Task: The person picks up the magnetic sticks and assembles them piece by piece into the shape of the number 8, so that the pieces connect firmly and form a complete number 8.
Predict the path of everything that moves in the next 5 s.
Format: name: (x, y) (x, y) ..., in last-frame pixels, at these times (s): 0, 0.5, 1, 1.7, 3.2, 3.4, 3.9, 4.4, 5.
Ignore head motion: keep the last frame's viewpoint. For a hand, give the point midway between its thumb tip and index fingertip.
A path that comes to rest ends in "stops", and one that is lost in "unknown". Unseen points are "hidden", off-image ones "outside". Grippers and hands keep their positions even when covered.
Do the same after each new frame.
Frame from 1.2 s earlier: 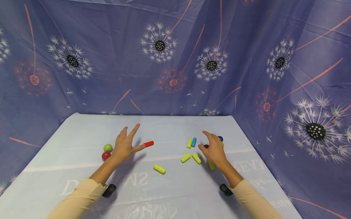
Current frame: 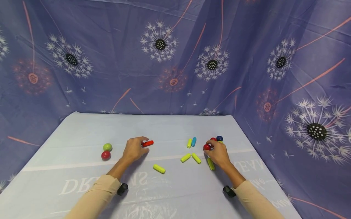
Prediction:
red magnetic stick: (148, 144) (148, 144) (148, 144) (150, 145) (155, 146) stops
red magnetic ball: (207, 148) (207, 148) (201, 144) (177, 143) (163, 144) stops
left hand: (147, 145) (145, 146) (145, 145) (147, 147) (150, 148) (150, 147) (133, 138) (107, 137) (106, 143)
right hand: (207, 148) (207, 149) (200, 145) (175, 144) (160, 146) stops

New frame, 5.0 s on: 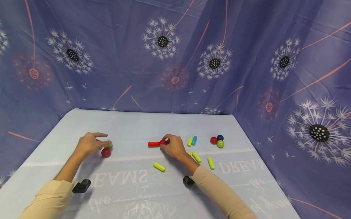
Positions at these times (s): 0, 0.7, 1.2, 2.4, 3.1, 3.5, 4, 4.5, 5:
green magnetic ball: (109, 145) (106, 144) (107, 143) (136, 143) (142, 144) stops
left hand: (107, 140) (105, 144) (105, 143) (136, 143) (141, 144) stops

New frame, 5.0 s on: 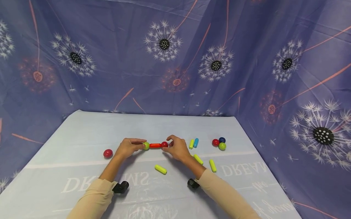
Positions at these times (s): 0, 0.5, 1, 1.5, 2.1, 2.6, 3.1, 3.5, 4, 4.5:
yellow-green magnetic stick: (161, 170) (161, 170) (161, 170) (160, 169) (157, 165) (153, 157) (149, 153) stops
right hand: (164, 145) (160, 159) (158, 171) (158, 172) (156, 168) (152, 158) (149, 156) (148, 154) (147, 156) (146, 157)

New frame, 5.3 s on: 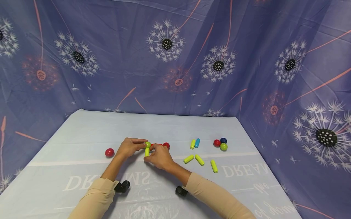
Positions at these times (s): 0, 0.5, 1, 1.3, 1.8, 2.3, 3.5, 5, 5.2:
left hand: (145, 143) (145, 143) (146, 144) (146, 144) (145, 144) (145, 144) (118, 144) (111, 152) (113, 153)
right hand: (146, 156) (147, 152) (150, 141) (150, 143) (149, 146) stops

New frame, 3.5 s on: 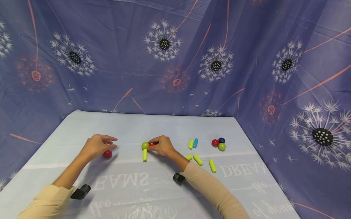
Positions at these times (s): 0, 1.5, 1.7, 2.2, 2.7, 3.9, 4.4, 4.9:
red magnetic ball: (108, 154) (110, 153) (112, 154) (123, 157) (138, 164) (143, 163) stops
left hand: (115, 145) (109, 154) (111, 155) (123, 159) (139, 166) (143, 165) stops

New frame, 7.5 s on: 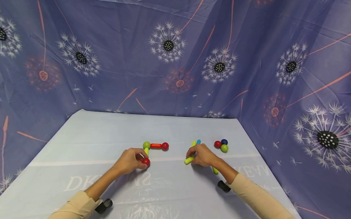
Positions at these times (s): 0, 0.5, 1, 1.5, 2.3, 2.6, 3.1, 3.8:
yellow-green magnetic stick: (189, 160) (189, 160) (185, 159) (175, 158) (162, 161) (159, 162) stops
right hand: (190, 163) (188, 163) (185, 162) (175, 160) (161, 164) (158, 166) stops

